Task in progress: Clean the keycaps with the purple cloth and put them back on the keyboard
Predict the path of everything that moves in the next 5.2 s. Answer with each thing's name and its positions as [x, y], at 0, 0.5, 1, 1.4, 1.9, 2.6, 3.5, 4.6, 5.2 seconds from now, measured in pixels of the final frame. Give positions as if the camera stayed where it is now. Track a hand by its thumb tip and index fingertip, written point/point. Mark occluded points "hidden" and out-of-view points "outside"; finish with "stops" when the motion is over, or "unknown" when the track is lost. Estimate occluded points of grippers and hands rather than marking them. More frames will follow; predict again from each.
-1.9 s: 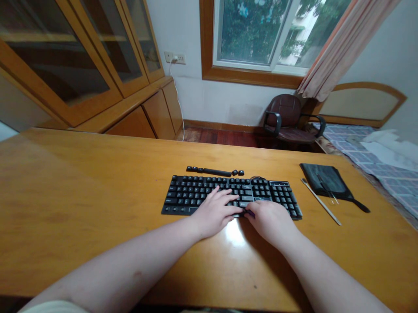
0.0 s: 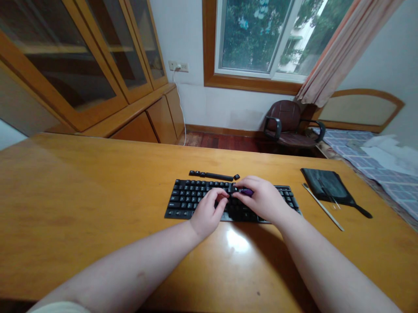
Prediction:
purple cloth: [246, 193] [243, 201] [231, 200] [233, 200] [240, 196] [234, 199] [240, 197] [236, 201] [246, 203]
small black keycap: [231, 189] [228, 193] [224, 192] [225, 195] [227, 198] [224, 196] [227, 196] hidden [225, 195]
left hand: [224, 200]/[228, 196] [223, 195]/[226, 197] [223, 194]/[225, 194] [228, 200]/[230, 201] [226, 199]/[229, 205] [224, 197]/[228, 199] [226, 196]/[227, 200] [232, 204]/[232, 206] [226, 195]/[227, 203]
right hand: [235, 194]/[234, 189] [233, 201]/[229, 190] [225, 202]/[228, 206] [224, 202]/[228, 195] [232, 194]/[233, 194] [225, 202]/[224, 200] [230, 197]/[231, 200] [229, 196]/[233, 193] [243, 193]/[238, 196]

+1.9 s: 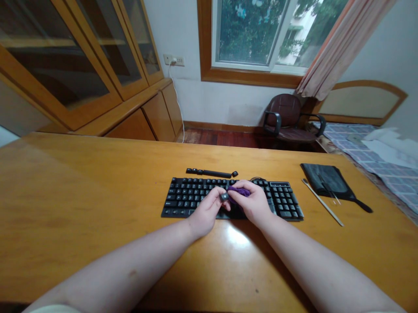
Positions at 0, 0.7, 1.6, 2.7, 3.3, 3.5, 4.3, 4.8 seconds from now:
purple cloth: [238, 193] [231, 197] [238, 195] [234, 199] [244, 201] [247, 200] hidden hidden
small black keycap: [224, 197] [221, 194] [223, 194] hidden [222, 194] [225, 199] [236, 211] [235, 212]
left hand: [223, 197]/[226, 202] [221, 195]/[226, 197] [224, 194]/[225, 198] [230, 201]/[229, 204] [223, 193]/[225, 200] [223, 198]/[227, 203] [231, 213]/[234, 209] [232, 214]/[235, 212]
right hand: [230, 191]/[231, 191] [222, 200]/[221, 198] [227, 195]/[229, 198] [226, 194]/[231, 191] [241, 190]/[236, 193] [230, 203]/[226, 193] [243, 214]/[239, 215] [242, 214]/[239, 215]

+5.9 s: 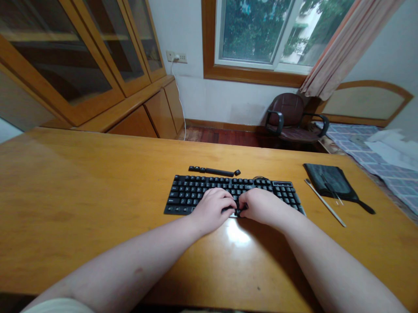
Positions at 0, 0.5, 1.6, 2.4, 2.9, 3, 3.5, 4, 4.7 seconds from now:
purple cloth: hidden hidden [262, 208] [262, 208] [262, 208] [262, 208] [262, 208] [251, 219] [249, 216]
small black keycap: [238, 172] [238, 172] [238, 172] [243, 168] [242, 230] [244, 235] [245, 241] [238, 212] [241, 218]
left hand: [234, 211]/[236, 209] [235, 214]/[239, 213] [233, 207]/[235, 200] [229, 200]/[233, 197] [243, 237]/[243, 236] [244, 239]/[245, 238] [246, 245]/[246, 246] [241, 214]/[242, 215] [242, 218]/[244, 223]
right hand: [245, 212]/[241, 212] [241, 214]/[248, 208] [256, 171]/[260, 176] [244, 171]/[243, 168] [247, 235]/[241, 225] [247, 240]/[242, 230] [249, 246]/[241, 237] [253, 221]/[253, 221] [250, 215]/[243, 209]

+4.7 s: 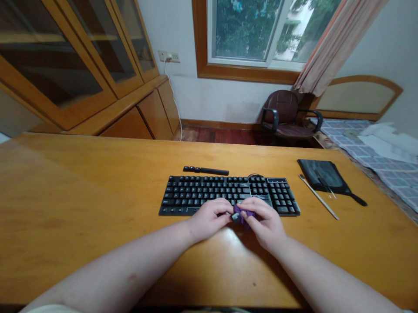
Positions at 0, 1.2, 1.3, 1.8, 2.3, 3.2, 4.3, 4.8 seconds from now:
purple cloth: [244, 214] [251, 220] [255, 216] [245, 223] [249, 223] [245, 235] stops
small black keycap: [235, 217] [236, 214] [237, 213] [232, 208] [236, 213] [234, 205] [226, 211] [226, 211]
left hand: [236, 216]/[239, 221] [236, 217]/[239, 222] [235, 216]/[236, 218] [229, 211]/[230, 213] [232, 214]/[237, 214] [222, 200]/[230, 194] [223, 205]/[231, 186] [223, 205]/[230, 184]
right hand: [244, 213]/[237, 207] [238, 220]/[242, 215] [246, 211]/[248, 210] [237, 212]/[244, 215] [239, 209]/[244, 213] [237, 210]/[234, 205] [229, 214]/[226, 213] [232, 215]/[228, 213]

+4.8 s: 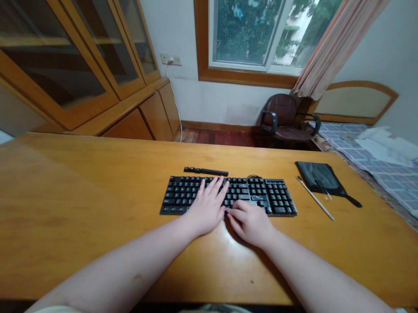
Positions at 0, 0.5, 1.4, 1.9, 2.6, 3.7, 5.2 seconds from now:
purple cloth: [244, 234] [244, 234] [248, 211] [250, 198] [254, 193] [263, 193] [252, 194]
long black spacebar keycap: [214, 172] [215, 173] [222, 182] [235, 188] [245, 195] [247, 197] [238, 196]
left hand: [223, 205]/[229, 185] [210, 170]/[211, 170] [224, 185]/[224, 188] [231, 200]/[235, 194] [235, 208]/[241, 201] [239, 206]/[237, 209] [231, 206]/[235, 202]
right hand: [231, 215]/[228, 213] [237, 216]/[229, 210] [253, 228]/[246, 232] [257, 199]/[252, 193] [259, 185]/[252, 179] [264, 184]/[257, 179] [254, 191]/[246, 181]

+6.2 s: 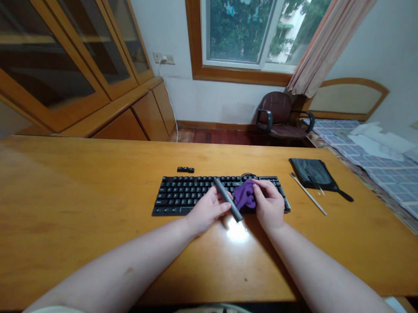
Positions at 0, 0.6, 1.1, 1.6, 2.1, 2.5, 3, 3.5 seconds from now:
purple cloth: [245, 195] [232, 199] [241, 201] [242, 200] [246, 198] [248, 200] [246, 197] [255, 196]
long black spacebar keycap: [228, 200] [229, 199] [233, 210] [235, 206] [237, 209] [237, 210] [235, 206] [228, 196]
left hand: [232, 204]/[226, 194] [235, 209]/[236, 187] [239, 218]/[248, 202] [240, 216]/[246, 207] [240, 217]/[245, 213] [241, 218]/[245, 216] [238, 216]/[243, 212] [233, 204]/[229, 195]
right hand: [255, 186]/[251, 182] [234, 209]/[225, 203] [241, 192]/[235, 187] [241, 196]/[242, 186] [245, 187]/[239, 184] [247, 196]/[239, 190] [246, 193]/[242, 184] [258, 192]/[254, 187]

